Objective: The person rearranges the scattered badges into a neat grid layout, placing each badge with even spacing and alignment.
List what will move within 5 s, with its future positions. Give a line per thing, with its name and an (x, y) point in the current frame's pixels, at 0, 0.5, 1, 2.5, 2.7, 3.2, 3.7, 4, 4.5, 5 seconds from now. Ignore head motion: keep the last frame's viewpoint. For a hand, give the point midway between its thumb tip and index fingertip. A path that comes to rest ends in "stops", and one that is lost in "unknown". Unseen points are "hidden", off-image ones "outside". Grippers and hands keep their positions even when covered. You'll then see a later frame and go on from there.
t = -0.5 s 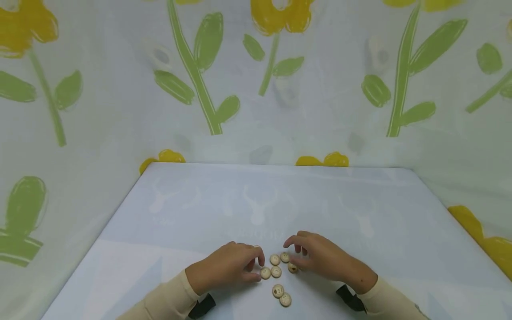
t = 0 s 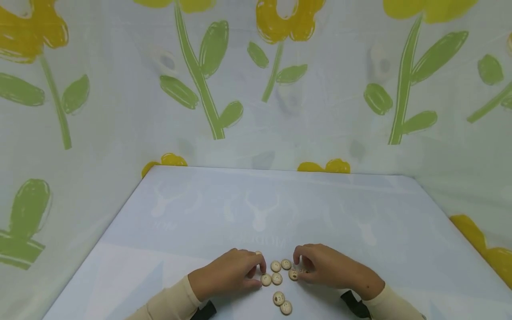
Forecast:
round wooden badge with dark mark: hidden (304, 275) (304, 274) (302, 269) (301, 266) (296, 252) (288, 245) (286, 243) (283, 241) (282, 240)
right hand: (294, 274) (301, 279) (302, 278) (299, 273) (298, 268) (293, 256) (286, 249) (283, 246) (281, 243) (280, 243)

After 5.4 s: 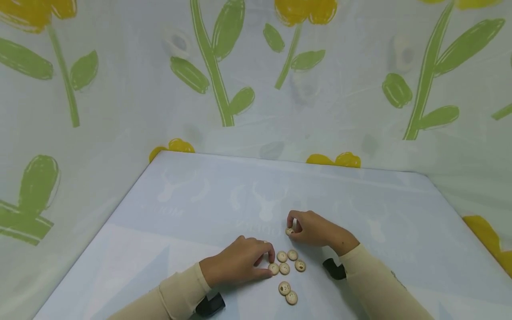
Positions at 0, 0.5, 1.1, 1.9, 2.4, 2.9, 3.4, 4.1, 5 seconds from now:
right hand: (289, 234) (289, 235) (290, 243) (291, 254) stops

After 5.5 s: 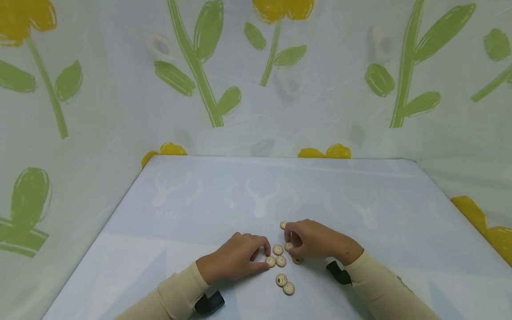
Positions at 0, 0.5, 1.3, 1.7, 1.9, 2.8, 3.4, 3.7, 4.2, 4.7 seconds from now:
round wooden badge: (289, 246) (289, 243) (293, 234) (294, 232) (295, 232) (295, 230) stops
right hand: (287, 249) (288, 247) (291, 238) (292, 236) (293, 235) (294, 233) (294, 231) stops

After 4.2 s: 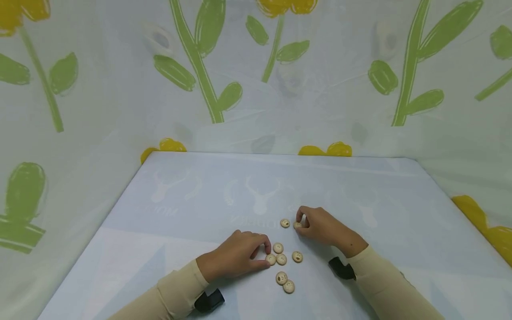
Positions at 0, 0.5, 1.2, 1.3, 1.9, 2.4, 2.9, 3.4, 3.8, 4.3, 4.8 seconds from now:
right hand: (296, 227) (296, 227) (295, 227) (295, 227) (294, 229) (291, 234) (284, 243) (278, 248) (277, 251) stops

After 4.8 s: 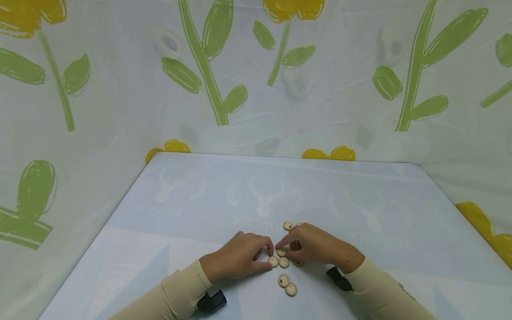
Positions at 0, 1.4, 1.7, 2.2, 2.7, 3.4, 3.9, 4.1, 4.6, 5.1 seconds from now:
round wooden badge: (282, 252) (284, 252) (286, 250) (287, 246) (290, 241) (295, 234) (298, 232) (300, 231) (304, 229) (308, 227)
right hand: (280, 255) (283, 255) (284, 253) (285, 250) (288, 245) (293, 238) (297, 235) (298, 234) (302, 232) (306, 231)

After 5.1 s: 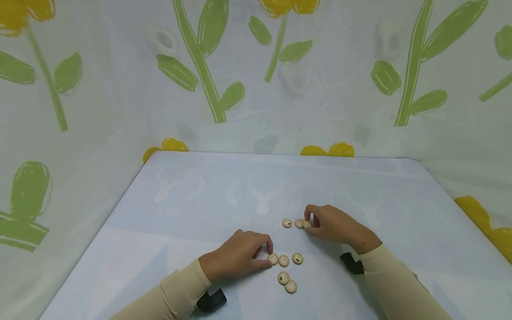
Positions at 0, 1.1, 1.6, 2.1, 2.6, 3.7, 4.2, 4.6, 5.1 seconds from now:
right hand: (305, 228) (310, 226) (310, 226) (311, 226) (310, 226) (311, 226) (308, 226) (303, 232) (301, 244)

